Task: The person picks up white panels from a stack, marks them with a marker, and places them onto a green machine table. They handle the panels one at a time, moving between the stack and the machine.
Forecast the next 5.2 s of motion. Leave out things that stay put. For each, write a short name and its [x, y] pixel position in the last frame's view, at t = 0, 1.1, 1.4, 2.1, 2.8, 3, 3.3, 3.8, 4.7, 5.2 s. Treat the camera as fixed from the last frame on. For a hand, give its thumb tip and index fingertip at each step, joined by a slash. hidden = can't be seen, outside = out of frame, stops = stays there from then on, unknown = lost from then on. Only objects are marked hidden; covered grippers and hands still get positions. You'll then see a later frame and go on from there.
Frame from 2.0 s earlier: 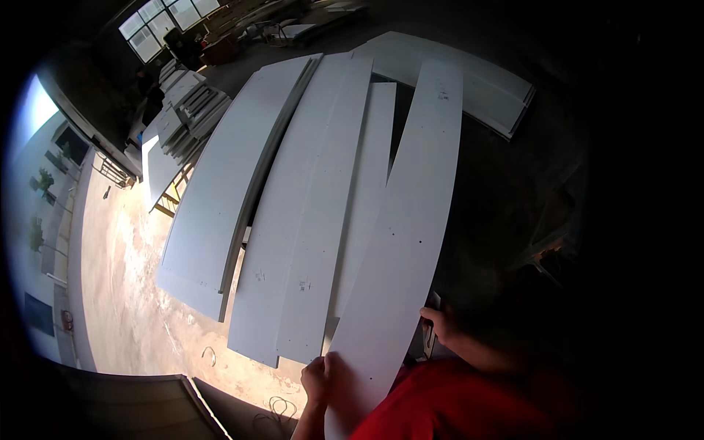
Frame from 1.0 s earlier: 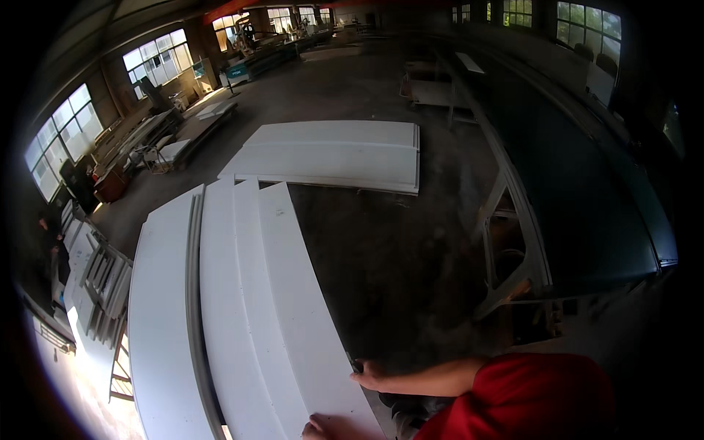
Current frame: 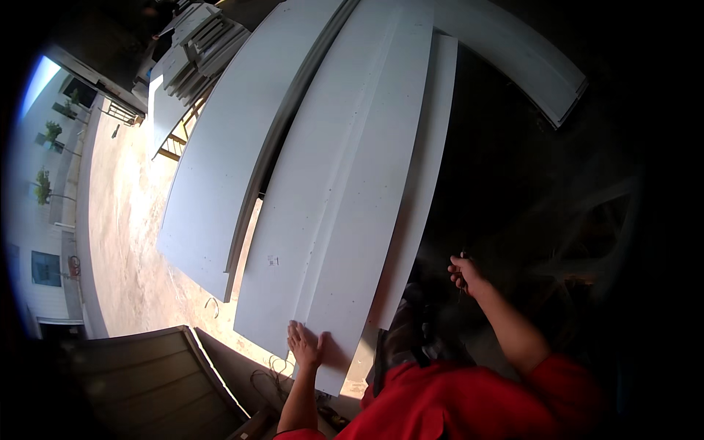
long narrow white panel: [377, 170] [358, 278] [360, 272] [364, 259] [357, 258] [387, 160] stops
dark flat metal scraper blade: [462, 269] [346, 401] [349, 398] [368, 358] [364, 370] [350, 379] [388, 385] [487, 345] [524, 129] [476, 27]
left hand: [325, 335]/[298, 324] [307, 373]/[295, 362] [318, 370]/[330, 373] [317, 369]/[331, 372] [336, 354]/[326, 330] [330, 348]/[321, 326] [318, 338]/[306, 316] [381, 236]/[354, 212] [394, 108]/[363, 110] [417, 25]/[395, 26]
right hand: [453, 258]/[456, 255] [341, 404]/[352, 392] [342, 399]/[356, 389] [361, 356]/[374, 346] [356, 371]/[369, 358] [344, 382]/[356, 370] [380, 386]/[394, 374] [479, 346]/[493, 331] [515, 120]/[518, 116] [469, 23]/[467, 26]

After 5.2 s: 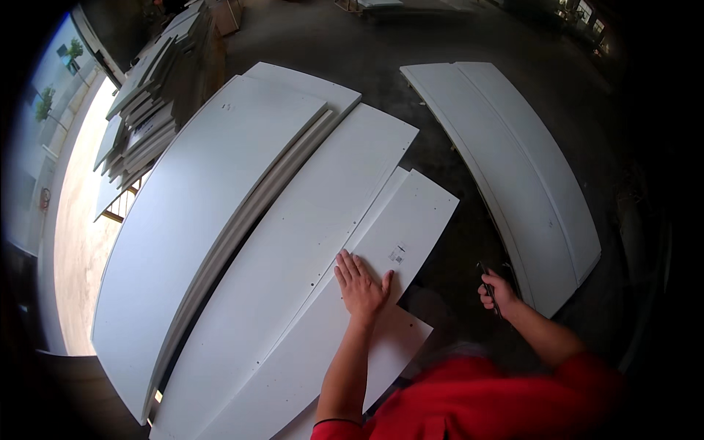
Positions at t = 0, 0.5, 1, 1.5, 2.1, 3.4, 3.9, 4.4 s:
dark flat metal scraper blade: [488, 288] [515, 211] [466, 186] [467, 189] [437, 237] [318, 392] outside outside
left hand: [388, 263]/[350, 248] [502, 238]/[493, 248] [464, 206]/[468, 209] [464, 202]/[472, 207] [435, 253]/[443, 256] [322, 387]/[333, 391] [261, 439]/outside outside
right hand: [483, 276]/[479, 271] [511, 203]/[503, 198] [477, 192]/[459, 190] [479, 193]/[461, 190] [449, 243]/[430, 244] [328, 397]/[311, 393] outside outside

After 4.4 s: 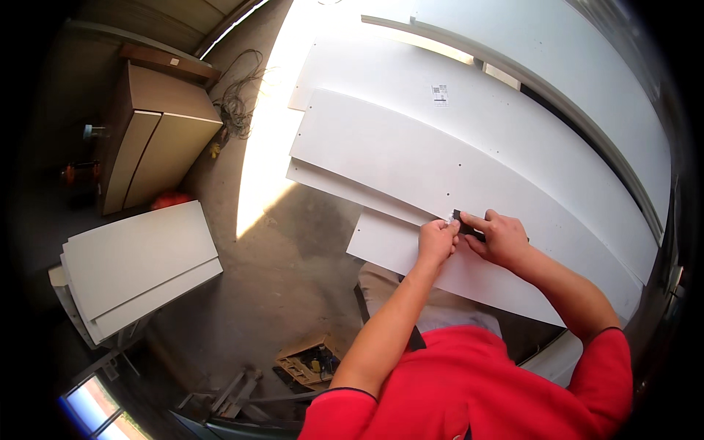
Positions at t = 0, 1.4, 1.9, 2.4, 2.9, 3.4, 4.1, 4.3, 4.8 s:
dark flat metal scraper blade: [473, 228] [412, 343] [483, 382] [574, 355] [607, 332] [624, 346] [636, 294] [635, 290] [622, 268]
left hand: [458, 220]/[455, 233] [345, 152]/[329, 124] [535, 263]/[540, 228] [542, 225]/[530, 195] unknown
right hand: [470, 239]/[465, 217] [399, 352]/[419, 329] [473, 384]/[490, 374] [570, 358]/[577, 349] [605, 336]/[607, 327] [625, 345]/[625, 340] [636, 297]/[637, 287] [634, 294]/[635, 285] [621, 272]/[619, 261]

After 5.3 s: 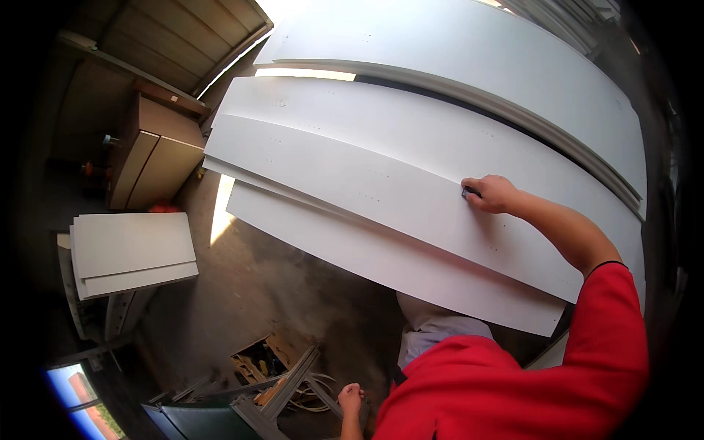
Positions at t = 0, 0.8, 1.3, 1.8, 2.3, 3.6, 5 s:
long narrow white panel: [396, 200] [396, 200] [396, 200] [396, 200] [396, 200] [396, 200] [398, 267]
dark flat metal scraper blade: [473, 191] [292, 131] [240, 119] [235, 113] [231, 131] [349, 245] [375, 268]
left hand: [356, 384]/[358, 385] [260, 325]/[264, 330] [187, 239]/[189, 241] [198, 243]/[200, 246] [207, 254]/[211, 257] [236, 150]/[236, 129] [193, 178]/[196, 170]
right hand: [473, 196]/[468, 187] [289, 133]/[292, 129] [236, 122]/[244, 119] [230, 118]/[234, 118] [223, 145]/[224, 148] [342, 240]/[343, 246] [379, 245]/[378, 246]

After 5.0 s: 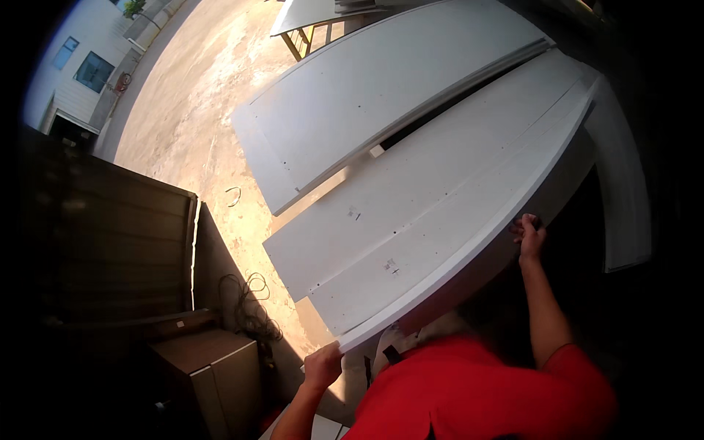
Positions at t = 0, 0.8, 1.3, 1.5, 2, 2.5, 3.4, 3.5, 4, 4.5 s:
long narrow white panel: [497, 242] [472, 225] [457, 209] stops
dark flat metal scraper blade: [535, 225] [511, 255] [523, 264] [528, 310] [566, 306] [600, 280] [628, 192] [632, 182] [614, 123] [572, 83]
left hand: [344, 353]/[340, 344] [311, 329]/[308, 338] [322, 307]/[302, 292] [341, 299]/[313, 290] [459, 216]/[427, 206] unknown
right hand: [523, 214]/[520, 218] [509, 238]/[508, 242] [520, 250]/[517, 248] [524, 298]/[522, 295] [558, 301]/[557, 298] [595, 277]/[593, 276] [622, 187]/[620, 190] [628, 180]/[626, 182] [609, 118]/[605, 115] [574, 83]/[567, 80]

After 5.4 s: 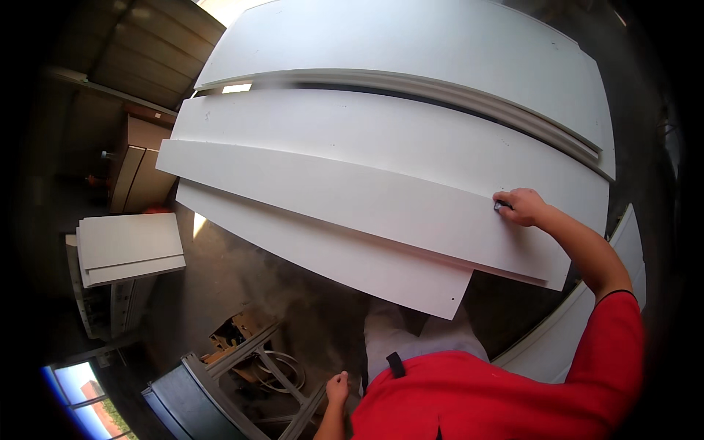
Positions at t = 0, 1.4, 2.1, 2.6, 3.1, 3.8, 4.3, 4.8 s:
dark flat metal scraper blade: [505, 205] [223, 143] [175, 137] [157, 153] [157, 169] [158, 178] [165, 157] [169, 149]
left hand: [344, 372]/[348, 380] [205, 301]/[210, 307] [158, 252]/[162, 256] [151, 183]/[155, 186] [161, 155]/[157, 164] [163, 180]/[162, 180] [172, 153]/[168, 155] [177, 142]/[173, 145]
right hand: [504, 210]/[498, 199] [220, 146]/[225, 142] [172, 142]/[178, 140] [153, 156]/[158, 151] [154, 172]/[161, 162] [156, 178]/[162, 173] [164, 155]/[171, 150] [166, 152]/[174, 147]

